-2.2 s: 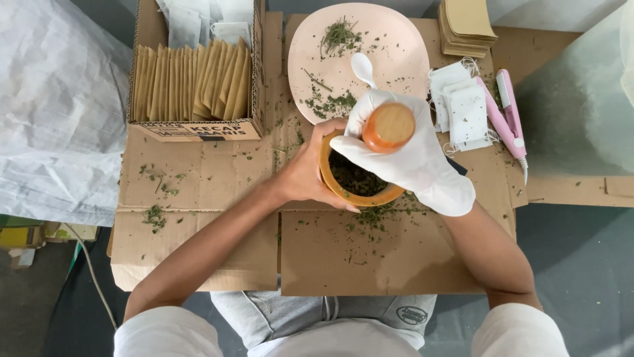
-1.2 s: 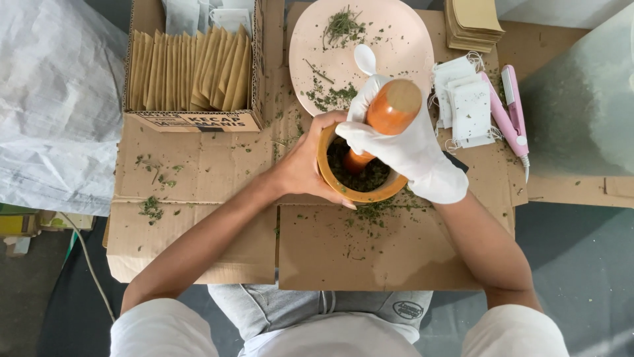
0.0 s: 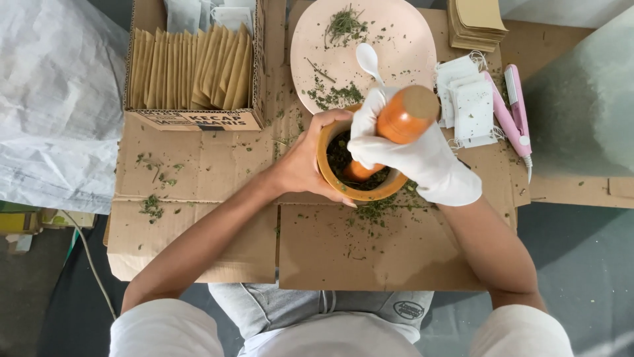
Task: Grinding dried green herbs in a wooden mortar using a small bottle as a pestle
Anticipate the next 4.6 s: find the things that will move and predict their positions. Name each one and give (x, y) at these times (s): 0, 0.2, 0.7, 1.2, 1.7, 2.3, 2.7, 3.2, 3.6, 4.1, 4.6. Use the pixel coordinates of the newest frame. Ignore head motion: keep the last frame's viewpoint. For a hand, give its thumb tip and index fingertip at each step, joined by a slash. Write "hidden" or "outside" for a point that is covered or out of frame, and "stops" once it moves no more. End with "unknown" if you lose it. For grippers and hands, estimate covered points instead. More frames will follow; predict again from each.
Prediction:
orange wooden pestle: (392, 132) (387, 130) (381, 135) (384, 127) (399, 116) (383, 153) (393, 121) (394, 132) (390, 146) (380, 150) (370, 136)
right hand: (348, 147)/(369, 157) (342, 137)/(362, 150) (349, 154)/(363, 150) (343, 140)/(359, 145) (366, 113)/(380, 115) (334, 169)/(342, 152) (353, 117)/(369, 139) (367, 114)/(379, 124) (340, 144)/(352, 142) (336, 161)/(347, 151) (364, 123)/(376, 132)

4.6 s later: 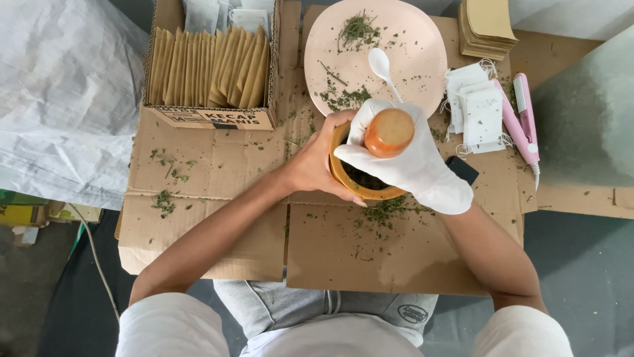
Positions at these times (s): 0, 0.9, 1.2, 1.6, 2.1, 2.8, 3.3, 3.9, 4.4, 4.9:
orange wooden pestle: (385, 137) (393, 139) (406, 132) (397, 124) (405, 127) (402, 132) (406, 119) (386, 141) (398, 118) (399, 125)
right hand: (380, 125)/(391, 134) (354, 156)/(362, 146) (352, 144)/(367, 137) (360, 138)/(373, 134) (358, 132)/(379, 149) (361, 143)/(371, 145) (375, 119)/(385, 120) (348, 151)/(357, 141) (361, 124)/(376, 123) (359, 138)/(374, 156)

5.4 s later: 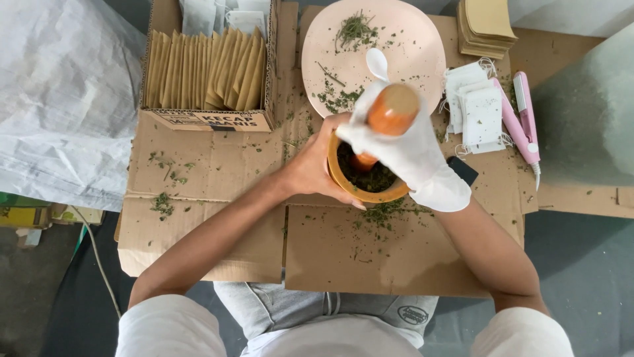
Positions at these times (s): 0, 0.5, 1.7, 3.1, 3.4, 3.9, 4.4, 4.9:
orange wooden pestle: (384, 125) (398, 121) (436, 114) (389, 151) (396, 148) (391, 146) (393, 132) (392, 131)
right hand: (342, 133)/(354, 136) (354, 124)/(368, 136) (414, 92)/(416, 89) (349, 148)/(358, 151) (349, 155)/(364, 172) (350, 147)/(364, 149) (349, 144)/(364, 153) (346, 140)/(361, 148)

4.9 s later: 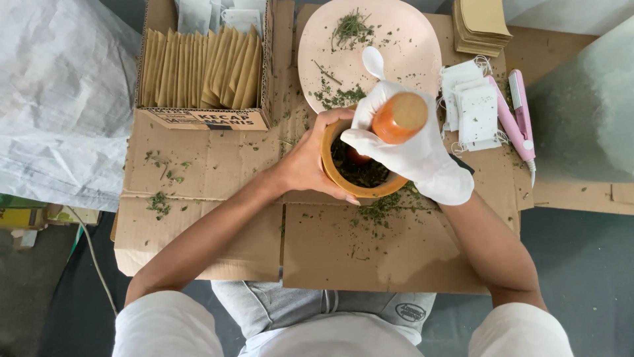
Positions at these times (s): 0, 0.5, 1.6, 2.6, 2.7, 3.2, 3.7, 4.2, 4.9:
orange wooden pestle: (389, 127) (389, 128) (397, 137) (426, 122) (405, 136) (403, 135) (392, 134) (389, 137) (395, 121)
right hand: (343, 136)/(358, 144) (348, 134)/(360, 138) (347, 158)/(359, 141) (400, 107)/(406, 120) (363, 140)/(381, 148) (345, 144)/(358, 138) (351, 149)/(366, 151) (342, 146)/(357, 138) (357, 133)/(370, 135)

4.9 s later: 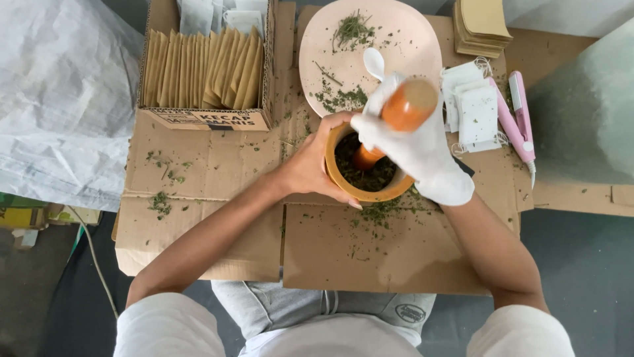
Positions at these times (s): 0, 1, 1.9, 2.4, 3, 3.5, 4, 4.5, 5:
orange wooden pestle: (395, 124) (396, 126) (391, 132) (393, 124) (397, 154) (409, 126) (406, 132) (401, 132) (408, 127)
right hand: (358, 136)/(370, 137) (355, 135)/(369, 130) (356, 138)/(363, 139) (354, 127)/(367, 132) (357, 165)/(374, 168) (358, 146)/(368, 137) (356, 138)/(366, 136) (378, 128)/(385, 135) (363, 132)/(379, 142)

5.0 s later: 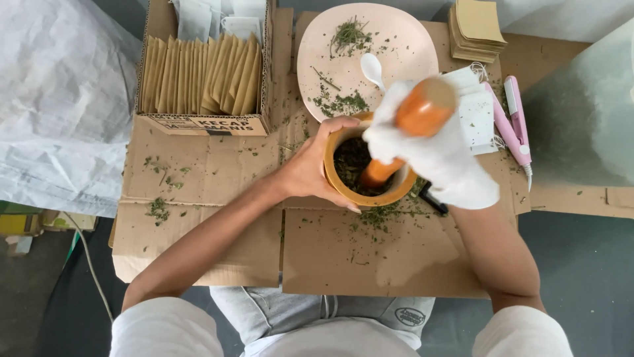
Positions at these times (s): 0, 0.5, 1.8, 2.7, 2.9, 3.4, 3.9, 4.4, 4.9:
orange wooden pestle: (409, 130) (405, 138) (412, 119) (418, 108) (423, 115) (398, 152) (395, 148) (394, 134) (401, 134)
right hand: (364, 135)/(380, 145) (361, 149)/(378, 151) (391, 94)/(396, 93) (405, 68)/(415, 72) (417, 77)/(415, 90) (365, 153)/(376, 160) (354, 164)/(361, 143) (349, 140)/(358, 131) (356, 130)/(369, 133)

